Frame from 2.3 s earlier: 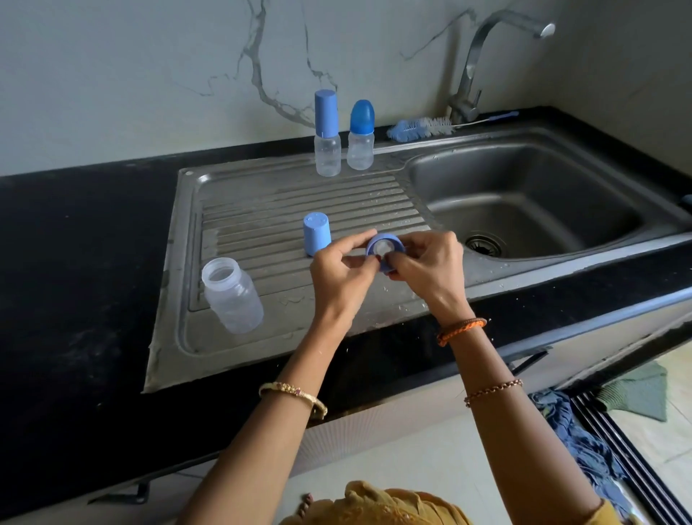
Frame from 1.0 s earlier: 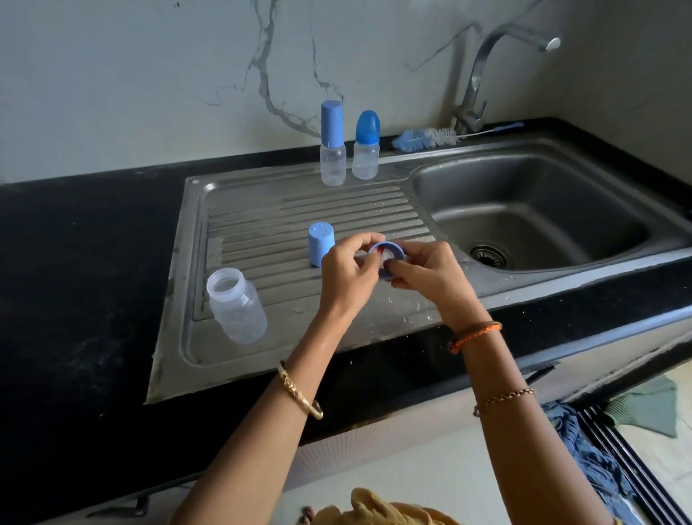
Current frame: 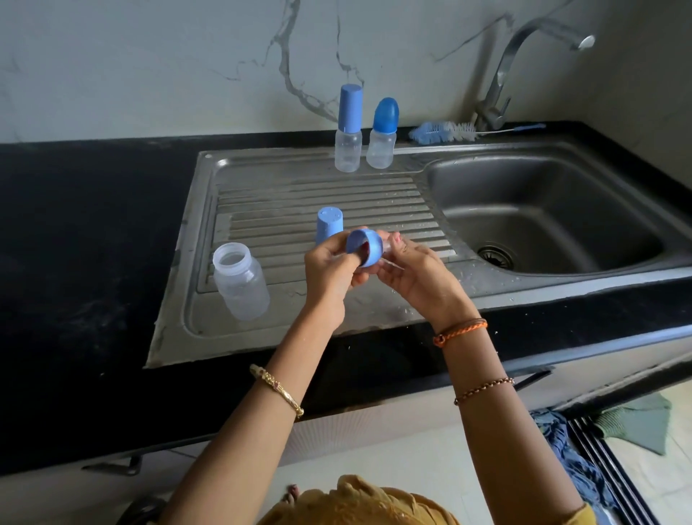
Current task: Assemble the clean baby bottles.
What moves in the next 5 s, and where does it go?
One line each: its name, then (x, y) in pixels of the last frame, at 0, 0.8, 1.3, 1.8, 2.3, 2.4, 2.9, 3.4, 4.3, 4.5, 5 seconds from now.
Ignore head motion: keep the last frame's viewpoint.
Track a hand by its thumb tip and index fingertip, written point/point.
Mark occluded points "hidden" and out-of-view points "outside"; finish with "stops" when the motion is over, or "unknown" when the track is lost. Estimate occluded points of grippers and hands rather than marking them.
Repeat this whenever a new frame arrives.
clear baby bottle body: (241, 283) (241, 283) (268, 261) (332, 246) (356, 239) (353, 234) (345, 226) (348, 224) (351, 251) (337, 251) (272, 221)
blue collar ring with clear nipple: (367, 247) (297, 231) (278, 225) (361, 206) (365, 195) (367, 190) (351, 183) (367, 187) (374, 208) (359, 212) (269, 182)
left hand: (370, 250)/(370, 232) (272, 289)/(214, 263) (304, 273)/(277, 241) (359, 257)/(336, 221) (393, 248)/(364, 227) (389, 241)/(362, 224) (380, 228)/(354, 213) (383, 240)/(350, 213) (374, 267)/(352, 248) (360, 253)/(333, 229) (303, 224)/(280, 206)
right hand: (384, 238)/(369, 239) (278, 237)/(285, 222) (260, 242)/(266, 208) (309, 215)/(354, 207) (337, 221)/(373, 183) (344, 218)/(380, 169) (350, 224)/(377, 173) (352, 217)/(371, 168) (335, 216)/(351, 210) (323, 212)/(334, 209) (313, 222)/(329, 188)

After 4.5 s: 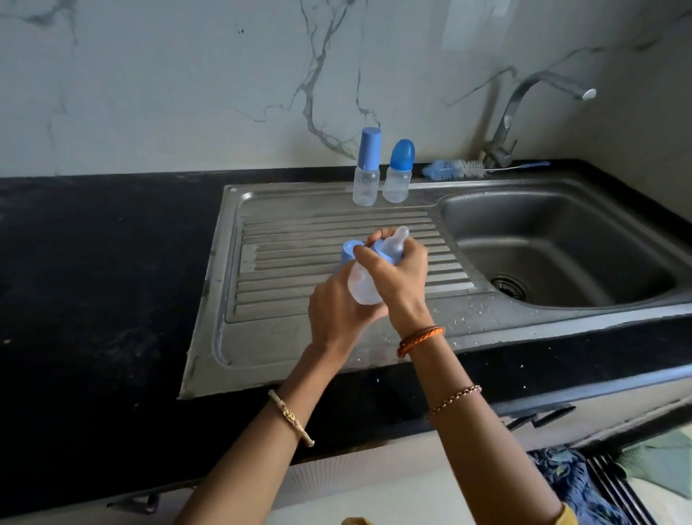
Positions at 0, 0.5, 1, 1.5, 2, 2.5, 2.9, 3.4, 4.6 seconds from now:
clear baby bottle body: (367, 285) (304, 255) (394, 245) (476, 225) (479, 217) (485, 215) (462, 213) (482, 211) (477, 233)
blue collar ring with clear nipple: (390, 248) (299, 218) (396, 207) (480, 190) (507, 207) (516, 217) (488, 225) (507, 224) (498, 219)
light blue cylindrical bottle cap: (351, 251) (351, 251) (457, 212) (529, 243) (562, 192) (558, 207) (529, 223) (543, 223) (533, 203)
left hand: (387, 287)/(361, 263) (331, 257)/(309, 240) (418, 253)/(398, 235) (499, 230)/(477, 213) (475, 232)/(469, 196) (505, 233)/(480, 196) (464, 183)/(468, 195) (482, 182)/(487, 190) (442, 217)/(457, 223)
right hand: (355, 248)/(368, 246) (338, 254)/(352, 222) (446, 214)/(451, 199) (508, 249)/(519, 243) (545, 199)/(552, 194) (525, 228)/(523, 210) (487, 247)/(498, 220) (517, 215)/(495, 227) (505, 214)/(488, 214)

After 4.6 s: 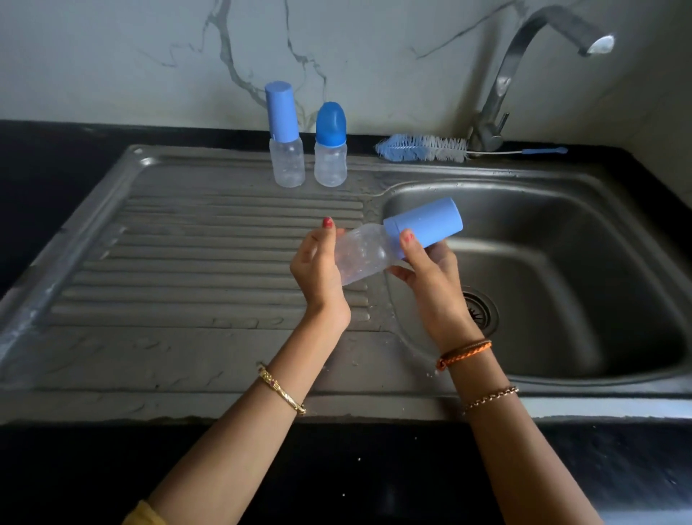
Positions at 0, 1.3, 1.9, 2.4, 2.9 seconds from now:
clear baby bottle body: (362, 252) (221, 158) (238, 157) stops
blue collar ring with clear nipple: (395, 237) (223, 134) (237, 135) stops
light blue cylindrical bottle cap: (430, 223) (222, 106) (235, 108) stops
left hand: (328, 221)/(340, 234) (224, 159)/(227, 150) (239, 160)/(233, 152) (239, 163)/(231, 156) (226, 179)/(221, 156)
right hand: (402, 231)/(392, 225) (224, 180)/(246, 158) (249, 185)/(261, 160) (258, 194)/(259, 167) (255, 194)/(258, 171)

